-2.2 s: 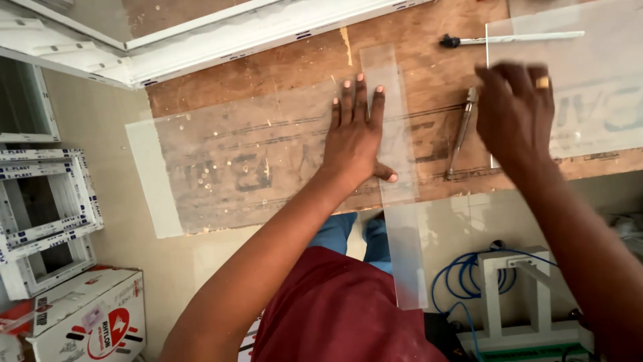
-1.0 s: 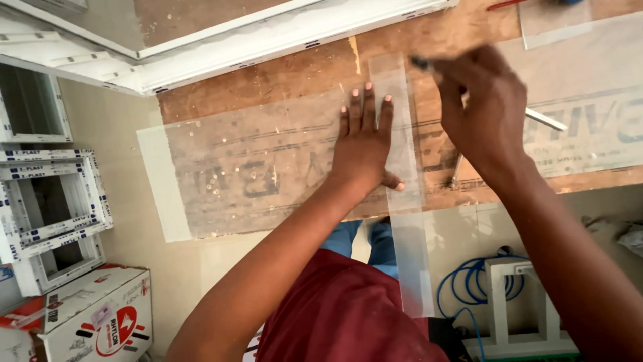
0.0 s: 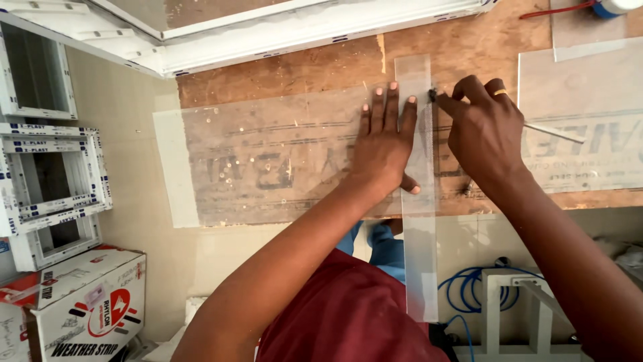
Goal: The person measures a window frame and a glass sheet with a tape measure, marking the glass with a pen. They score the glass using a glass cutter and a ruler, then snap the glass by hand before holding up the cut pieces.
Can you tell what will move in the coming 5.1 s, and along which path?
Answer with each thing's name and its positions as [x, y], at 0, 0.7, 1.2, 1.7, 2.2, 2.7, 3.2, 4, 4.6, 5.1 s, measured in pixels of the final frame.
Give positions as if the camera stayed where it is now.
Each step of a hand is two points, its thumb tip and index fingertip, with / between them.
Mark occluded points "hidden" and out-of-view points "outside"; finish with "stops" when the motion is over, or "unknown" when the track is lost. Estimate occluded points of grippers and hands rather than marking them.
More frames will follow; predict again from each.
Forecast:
thin rod brush with black tip: [507, 119] [486, 134] [497, 246] [579, 138] [596, 105] stops
pen-shaped metal glass cutter: [487, 154] [487, 154] [487, 154] [487, 154] [483, 156] [507, 153] [463, 136] [455, 116] [455, 115] [450, 119]
right hand: [465, 107]/[441, 101] [455, 121]/[437, 105] [464, 224]/[444, 204] [561, 124]/[541, 107] [509, 154]/[498, 147] [505, 136]/[489, 130] [453, 120]/[450, 117] [448, 105]/[443, 106] [446, 106]/[445, 102] [438, 105]/[438, 102]

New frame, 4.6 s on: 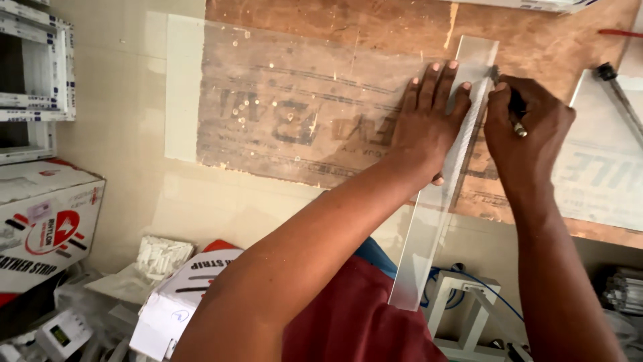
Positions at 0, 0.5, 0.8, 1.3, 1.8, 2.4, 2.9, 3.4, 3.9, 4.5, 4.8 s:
rectangular frosted glass sheet: [327, 113] [327, 113] [327, 113] [327, 113] [327, 113] [327, 113] [327, 113] [352, 103] [348, 109] [316, 120] [319, 121]
long narrow glass strip ruler: [443, 175] [443, 175] [443, 175] [443, 175] [443, 175] [456, 190] outside outside outside stops
pen-shaped metal glass cutter: [508, 102] [508, 105] [509, 107] [495, 136] [469, 252] [460, 245] outside outside outside [418, 244] [417, 244]
left hand: [430, 170]/[464, 84] [426, 176]/[462, 85] [428, 175]/[463, 85] [426, 174]/[460, 85] [438, 174]/[470, 76] [447, 181]/[473, 83] [356, 195]/[329, 189] [418, 156]/[402, 162] [402, 175]/[398, 190] [425, 198]/[422, 200] [429, 200]/[425, 203]
right hand: [506, 90]/[502, 86] [503, 87]/[499, 85] [506, 91]/[500, 89] [486, 117]/[486, 116] [465, 239]/[470, 224] [425, 250]/[460, 240] [635, 195]/outside outside outside [426, 256]/[425, 239] [424, 258]/[418, 245]

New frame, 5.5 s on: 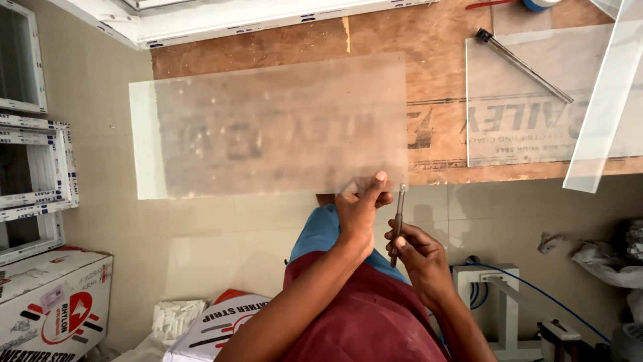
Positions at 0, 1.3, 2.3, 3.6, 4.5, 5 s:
rectangular frosted glass sheet: [271, 131] [273, 127] [274, 127] [271, 135] [265, 161] [277, 147]
pen-shaped metal glass cutter: [398, 226] [401, 221] [402, 222] [412, 210] [441, 101] [441, 101]
left hand: [382, 175]/[382, 183] [382, 176]/[382, 184] [383, 174]/[384, 183] [382, 181]/[382, 188] [368, 184]/[366, 184] [364, 185]/[364, 184]
right hand: [399, 238]/[392, 223] [403, 238]/[393, 223] [403, 239]/[392, 224] [418, 220]/[412, 204] [419, 172]/[424, 184] [404, 176]/[413, 187]

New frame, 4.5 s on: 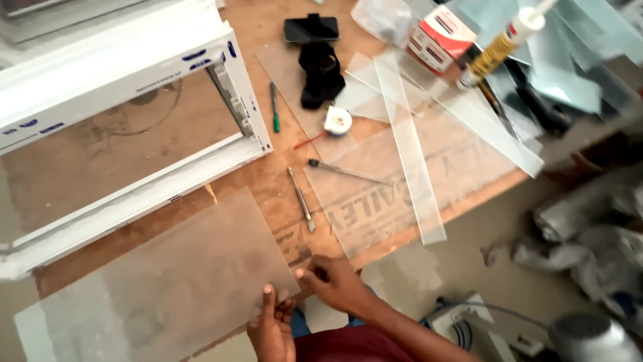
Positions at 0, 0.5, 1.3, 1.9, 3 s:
rectangular frosted glass sheet: [161, 307] [170, 289] [166, 290] [172, 287] [150, 299]
left hand: [270, 291]/[273, 288] [265, 294]/[268, 291] [260, 286]/[273, 296] [264, 286]/[276, 297] [258, 288]/[268, 293]
right hand: [299, 273]/[312, 278] [287, 280]/[302, 285] [290, 280]/[305, 291] [294, 279]/[308, 291] [296, 266]/[300, 270]

